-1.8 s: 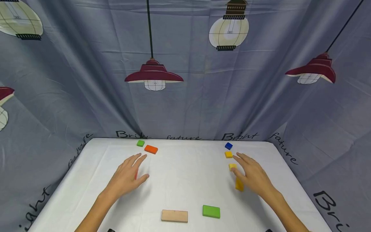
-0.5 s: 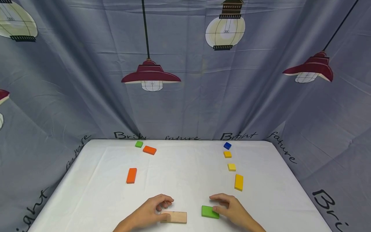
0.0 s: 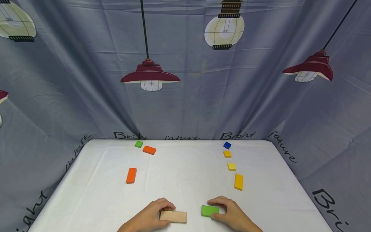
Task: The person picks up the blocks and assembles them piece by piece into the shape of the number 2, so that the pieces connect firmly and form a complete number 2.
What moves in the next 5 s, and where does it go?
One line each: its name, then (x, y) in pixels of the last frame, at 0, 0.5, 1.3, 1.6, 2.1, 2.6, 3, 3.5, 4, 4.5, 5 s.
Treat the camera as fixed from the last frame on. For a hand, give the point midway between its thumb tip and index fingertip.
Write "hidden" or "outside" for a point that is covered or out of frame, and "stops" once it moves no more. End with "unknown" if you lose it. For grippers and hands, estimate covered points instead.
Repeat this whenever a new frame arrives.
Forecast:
long natural wood block: (173, 217) (174, 217) (175, 207) (175, 199) (177, 189) (177, 184) stops
green rectangular block: (210, 211) (210, 211) (210, 211) (210, 211) (210, 211) (210, 211) (211, 206) (206, 197) (201, 190) (197, 185) (196, 185)
left hand: (176, 218) (175, 220) (176, 209) (177, 202) (178, 191) (179, 187) stops
right hand: (212, 211) (211, 213) (211, 213) (211, 213) (212, 213) (211, 213) (212, 207) (208, 198) (202, 191) (198, 186) (196, 186)

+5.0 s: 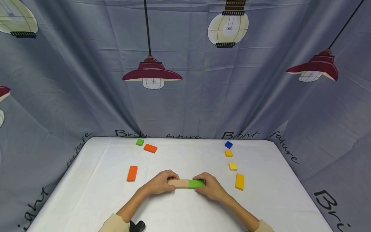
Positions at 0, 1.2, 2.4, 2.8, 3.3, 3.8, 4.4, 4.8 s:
orange rectangular block: (132, 173) (132, 173) (132, 173) (132, 173) (132, 173) (133, 173) (144, 171) (158, 171)
left hand: (180, 186) (180, 186) (149, 166) (137, 168) (136, 172) (136, 174) (148, 172) (161, 171)

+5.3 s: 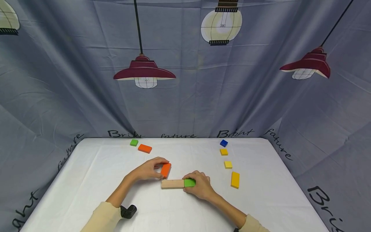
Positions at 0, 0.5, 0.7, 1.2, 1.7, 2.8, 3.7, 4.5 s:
orange rectangular block: (166, 171) (172, 171) (173, 171) (175, 172) stops
left hand: (169, 171) (176, 171) (176, 172) (178, 173) (179, 173) (180, 174) (179, 181) (178, 182)

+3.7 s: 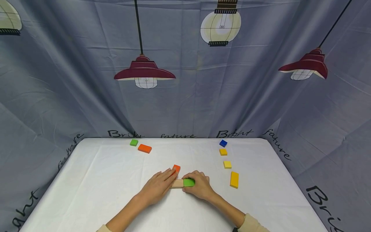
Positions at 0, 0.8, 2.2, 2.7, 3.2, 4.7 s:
yellow rectangular block: (234, 180) (234, 180) (234, 180) (234, 180) (235, 180) (208, 160)
right hand: (186, 186) (188, 181) (237, 177) (239, 179) (239, 181) (212, 160)

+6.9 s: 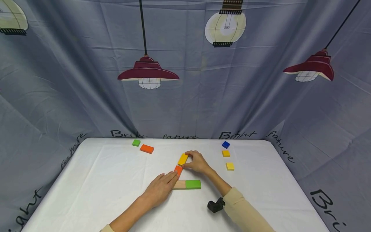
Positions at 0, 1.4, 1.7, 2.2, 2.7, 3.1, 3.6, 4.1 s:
right hand: (187, 161) (186, 161) (188, 160) (199, 159) (215, 158) (227, 161) (232, 164) (234, 166)

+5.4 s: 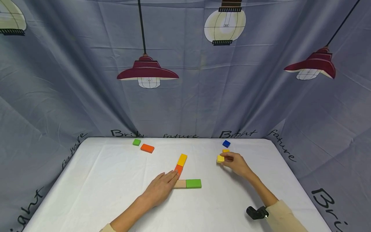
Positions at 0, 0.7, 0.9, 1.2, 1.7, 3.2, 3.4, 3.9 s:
small yellow square block: (220, 159) (203, 150) (200, 149) (194, 148) (188, 151) (185, 151) stops
right hand: (225, 160) (207, 151) (203, 150) (198, 149) (192, 151) stops

